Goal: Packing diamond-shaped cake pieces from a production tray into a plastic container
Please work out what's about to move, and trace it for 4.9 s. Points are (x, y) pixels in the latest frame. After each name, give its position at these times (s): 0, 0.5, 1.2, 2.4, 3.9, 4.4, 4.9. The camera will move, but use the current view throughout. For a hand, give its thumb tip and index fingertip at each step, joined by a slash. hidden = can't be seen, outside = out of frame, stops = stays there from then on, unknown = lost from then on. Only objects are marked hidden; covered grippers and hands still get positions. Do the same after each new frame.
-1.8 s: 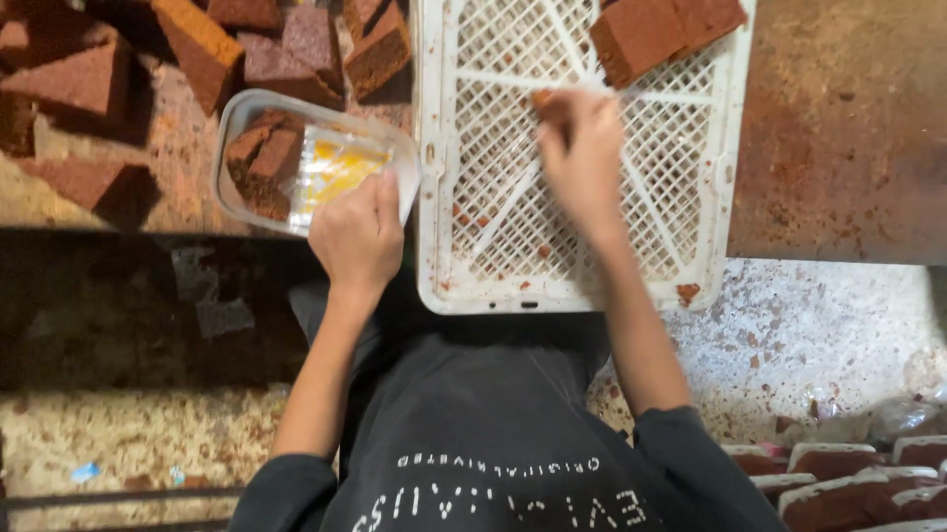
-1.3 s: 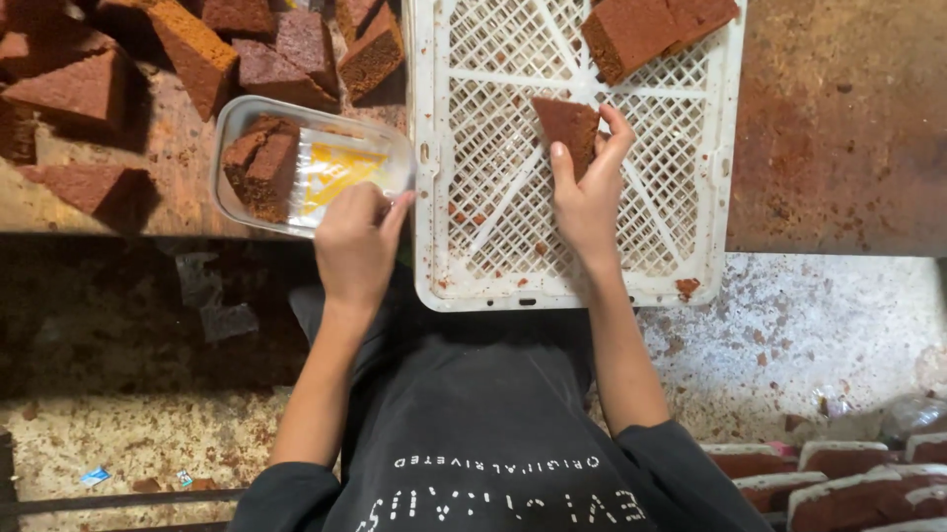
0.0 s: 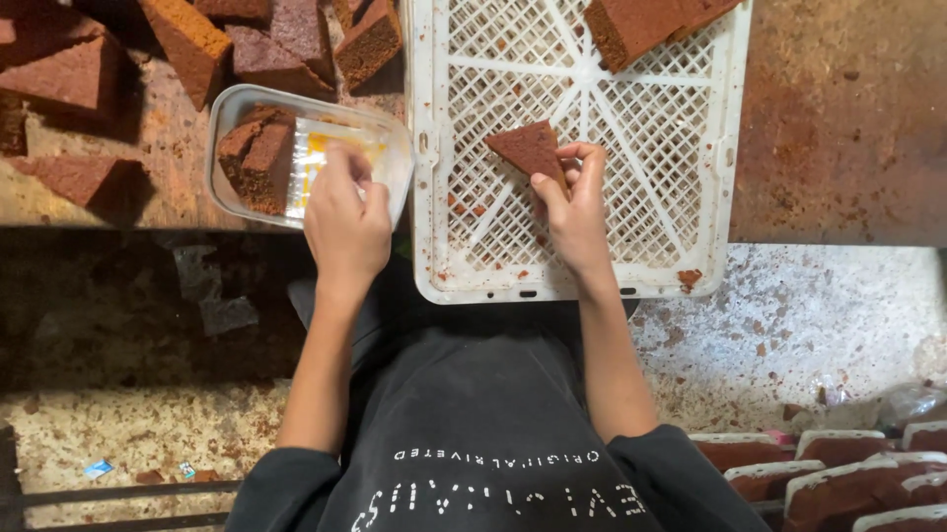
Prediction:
triangular brown cake piece: (531, 151) (426, 169) (461, 173) hidden hidden hidden hidden
triangular brown cake piece: hidden hidden hidden hidden (473, 204) (489, 221) hidden
clear wrapper with yellow print: (340, 171) (350, 154) (376, 69) hidden hidden hidden hidden
clear wrapper with yellow print: hidden hidden (340, 170) (346, 157) (404, 119) (480, 144) hidden
left hand: (371, 182)/(359, 167) (375, 204)/(379, 130) (436, 177)/(451, 93) (410, 175)/(369, 213) (442, 224)/(463, 152) (484, 225)/(505, 178) (403, 163)/(398, 146)
right hand: (539, 178)/(562, 156) (447, 212)/(441, 184) (479, 214)/(470, 197) outside (490, 241)/(485, 222) (505, 237)/(503, 221) (755, 66)/(863, 5)

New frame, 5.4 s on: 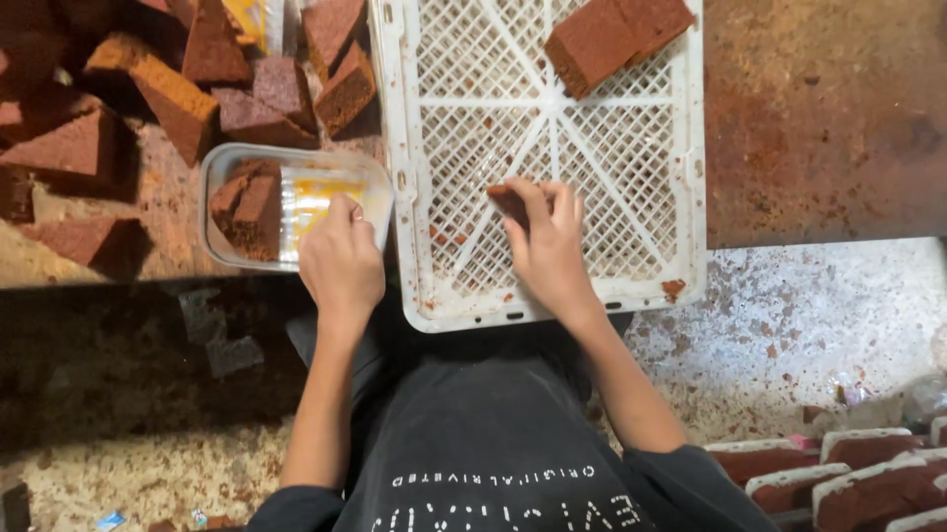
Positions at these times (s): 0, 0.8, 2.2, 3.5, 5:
triangular brown cake piece: (507, 201) (431, 188) hidden hidden hidden
triangular brown cake piece: (607, 33) (607, 33) (587, 88) hidden hidden
clear wrapper with yellow print: (329, 211) (460, 240) hidden hidden hidden
left hand: (360, 215)/(353, 223) (470, 283)/(503, 262) (357, 241)/(382, 198) (397, 208)/(364, 241) (395, 213)/(370, 234)
right hand: (506, 224)/(508, 183) (448, 204)/(474, 179) (571, 100)/(605, 91) (528, 114)/(557, 68) outside

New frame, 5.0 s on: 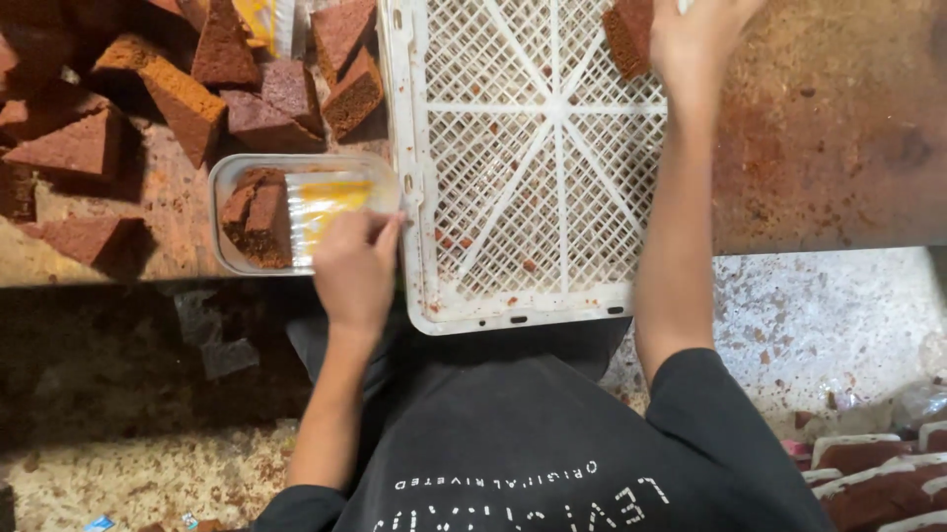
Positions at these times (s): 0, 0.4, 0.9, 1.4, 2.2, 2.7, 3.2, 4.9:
triangular brown cake piece: hidden (680, 28) (407, 239) hidden hidden hidden hidden hidden
triangular brown cake piece: (627, 38) (627, 38) (627, 38) (627, 38) hidden hidden (579, 86) hidden
clear wrapper with yellow print: (330, 211) (334, 200) (382, 190) hidden hidden hidden hidden hidden
clear wrapper with yellow print: hidden hidden (320, 218) (320, 218) (320, 218) (337, 217) (339, 217) hidden
left hand: (399, 212)/(374, 233) (353, 219)/(346, 207) (390, 228)/(391, 172) (418, 242)/(404, 225) (338, 242)/(322, 234) (372, 196)/(361, 243) (365, 216)/(365, 211) (387, 265)/(359, 257)
right hand: outside (656, 44)/(705, 27) (427, 253)/(400, 212) (480, 172)/(479, 144) (556, 227)/(557, 229) (591, 44)/(629, 7) (572, 59)/(590, 41) (725, 109)/(755, 78)

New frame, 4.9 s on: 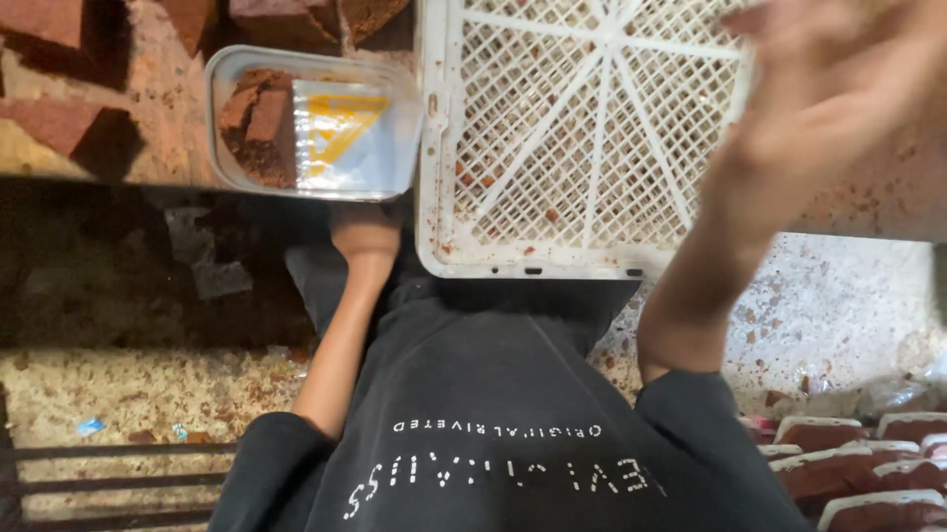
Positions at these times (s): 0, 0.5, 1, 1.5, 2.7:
clear plastic container: (311, 123) (311, 123) (311, 123) (313, 83) (315, 83)
clear wrapper with yellow print: (343, 136) (343, 136) (343, 136) (343, 136) (501, 160)
left hand: (397, 193)/(367, 182) (392, 213)/(380, 215) (368, 173)/(347, 179) (407, 148)/(394, 146) (492, 196)/(523, 190)
right hand: (857, 26)/outside (712, 70)/(738, 33) unknown

